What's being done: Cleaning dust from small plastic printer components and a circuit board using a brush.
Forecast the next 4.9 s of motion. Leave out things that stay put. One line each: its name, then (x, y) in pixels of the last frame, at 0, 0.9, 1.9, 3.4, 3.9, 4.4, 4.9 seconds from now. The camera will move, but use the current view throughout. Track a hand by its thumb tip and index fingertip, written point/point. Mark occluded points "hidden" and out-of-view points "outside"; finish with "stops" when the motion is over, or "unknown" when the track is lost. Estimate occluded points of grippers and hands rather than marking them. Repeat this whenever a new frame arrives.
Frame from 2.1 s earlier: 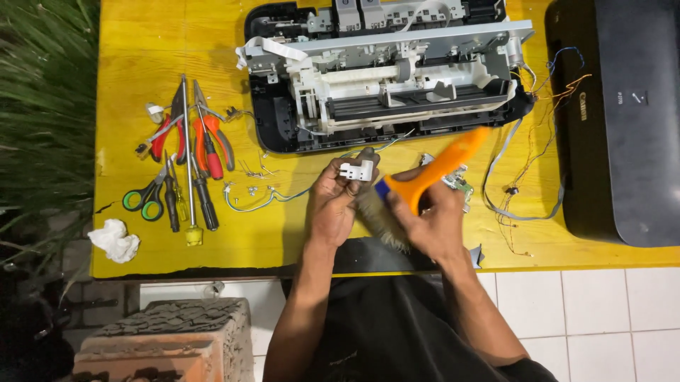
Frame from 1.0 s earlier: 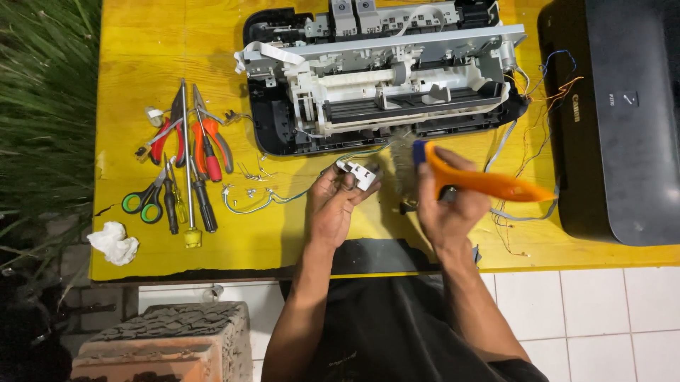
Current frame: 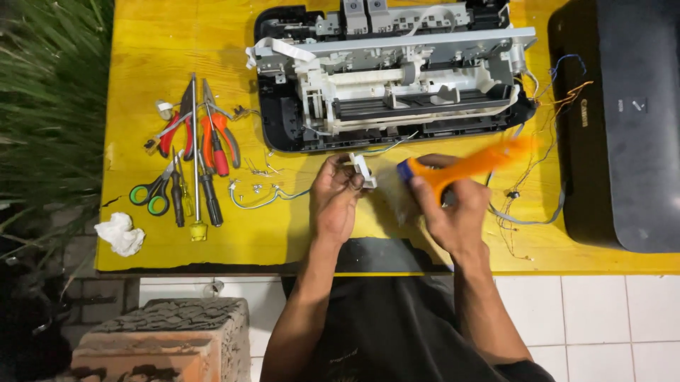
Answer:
orange-handled paintbrush: (441, 177) (450, 182) (458, 181) (449, 191) (489, 197) (476, 192) (473, 182)
small white plastic printer part: (362, 170) (361, 162) (361, 169) (369, 171) (383, 178) (374, 172) (380, 168)
left hand: (361, 175)/(356, 157) (359, 168)/(368, 154) (366, 191)/(370, 167) (368, 181)/(368, 181) (383, 185)/(384, 172) (382, 184)/(373, 168) (375, 181)/(378, 165)
right hand: (417, 176)/(427, 167) (424, 175)/(434, 152) (430, 180)/(438, 173) (442, 181)/(433, 177) (456, 175)/(472, 155) (447, 181)/(453, 162) (443, 168)/(451, 150)

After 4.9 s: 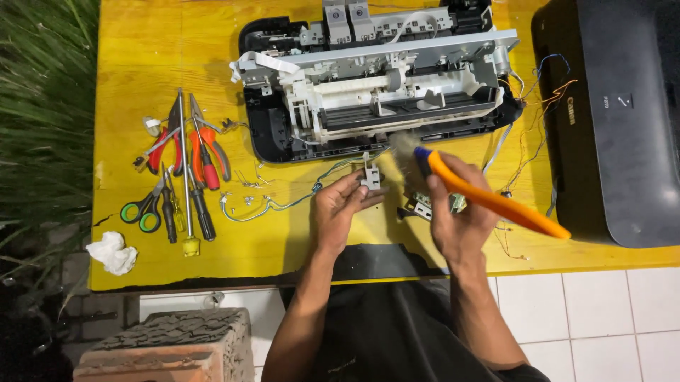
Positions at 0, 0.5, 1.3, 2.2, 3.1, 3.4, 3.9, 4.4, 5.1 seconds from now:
orange-handled paintbrush: (462, 187) (463, 190) (421, 197) (418, 198) (370, 197) (489, 203) (514, 199) (521, 203) (543, 203)
small white plastic printer part: (371, 174) (372, 174) (358, 170) (349, 168) (313, 172) (374, 188) (372, 174) stops
left hand: (367, 188)/(369, 171) (371, 191)/(366, 172) (356, 181)/(354, 172) (332, 180)/(335, 167) (308, 185)/(300, 176) (372, 197)/(373, 192) (376, 204)/(382, 196) (364, 225)/(362, 226) (324, 188)/(318, 180)
right hand: (432, 174)/(439, 155) (435, 183)/(438, 166) (400, 201)/(412, 202) (395, 199)/(401, 182) (360, 207)/(371, 205) (467, 203)/(476, 193) (491, 198)/(498, 186) (491, 196)/(504, 186) (514, 194)/(525, 188)

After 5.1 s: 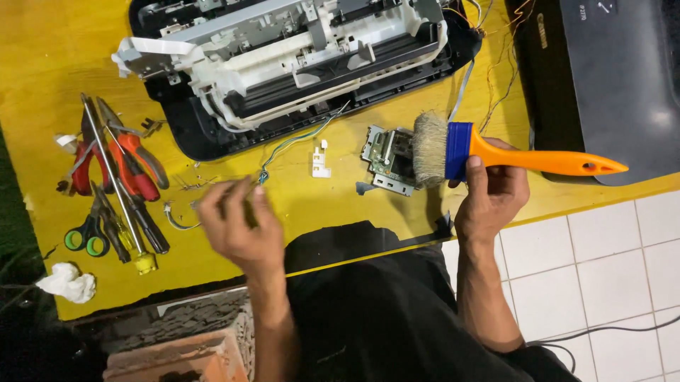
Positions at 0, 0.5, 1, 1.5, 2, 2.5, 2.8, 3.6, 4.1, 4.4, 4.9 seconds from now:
orange-handled paintbrush: (504, 157) (514, 162) (384, 171) (394, 173) (420, 162) (440, 142) (457, 133) (505, 145) (438, 172) (402, 163) (423, 142)
green circuit board on metal bracket: (391, 159) (399, 156) (380, 151) (373, 152) (370, 150) (368, 152) (373, 153) (377, 150) (376, 151) (369, 147) (367, 148)
left hand: (256, 184)/(247, 176) (381, 187)/(405, 119) (372, 180)/(369, 126) (369, 178)/(356, 119) (373, 174)/(353, 120) (371, 175)/(359, 125) (373, 175)/(363, 124) (372, 174)/(361, 127) (372, 174)/(360, 126) (372, 171)/(355, 122) (370, 171)/(349, 117)
right hand: (470, 151)/(483, 142) (488, 162)/(496, 149) (384, 173)/(377, 159) (400, 173)/(384, 169) (404, 169)/(413, 166) (419, 152)/(436, 157) (432, 140)/(444, 125) (476, 145)/(487, 155) (418, 181)/(429, 180) (388, 164)/(390, 162) (415, 151)/(419, 140)

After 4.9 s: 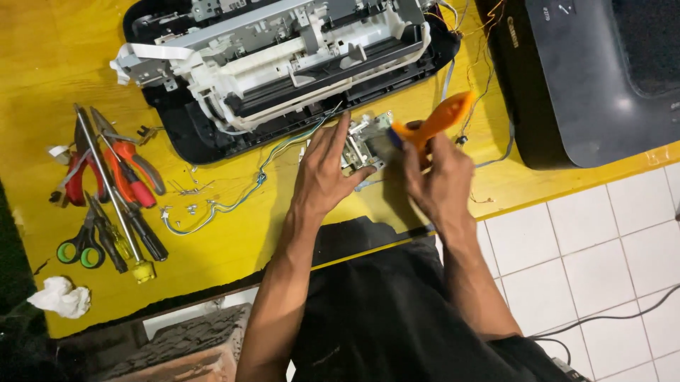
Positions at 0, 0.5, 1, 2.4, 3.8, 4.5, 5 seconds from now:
orange-handled paintbrush: (419, 135) (458, 145) (430, 124) (459, 125) (471, 177) (406, 205) (411, 188)
green circuit board on metal bracket: (367, 142) (365, 131) (367, 143) (353, 141) (357, 161) (359, 151) (374, 141)
left hand: (369, 166)/(348, 114) (373, 160)/(327, 108) (361, 171)/(361, 131) (341, 146)/(337, 104) (357, 185)/(371, 124) (359, 149)/(361, 140) (338, 151)/(343, 115)
right hand: (412, 144)/(414, 133) (456, 142)/(440, 146) (414, 131)/(403, 125) (436, 131)/(438, 113) (456, 171)/(455, 181) (394, 218)/(385, 213) (396, 196)/(387, 187)

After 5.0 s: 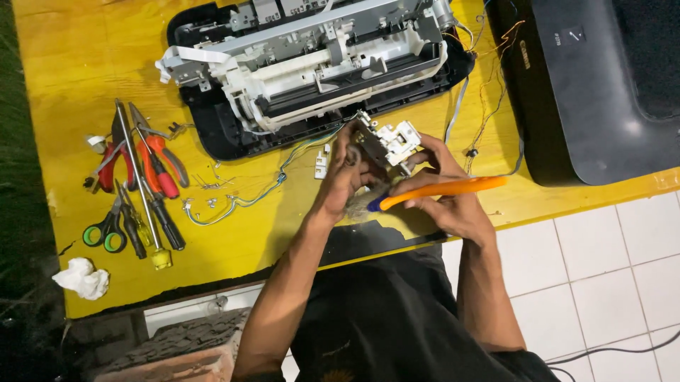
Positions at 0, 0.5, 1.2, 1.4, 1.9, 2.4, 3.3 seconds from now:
orange-handled paintbrush: (420, 192) (465, 177) (433, 190) (375, 221) (374, 216) (366, 229) (370, 215)
green circuit board on metal bracket: (387, 146) (395, 170) (373, 148) (372, 143) (361, 141) (357, 146) (368, 141)
left hand: (354, 152)/(359, 123) (350, 147)/(378, 144) (346, 142)/(362, 126) (353, 146)/(368, 123) (336, 140)/(347, 106) (322, 122)/(373, 115) (342, 141)/(360, 116)
right hand: (404, 199)/(397, 190) (451, 198)/(438, 195) (410, 185)/(414, 173) (352, 215)/(356, 187) (357, 203)/(352, 182) (356, 227)/(337, 196) (348, 207)/(340, 178)

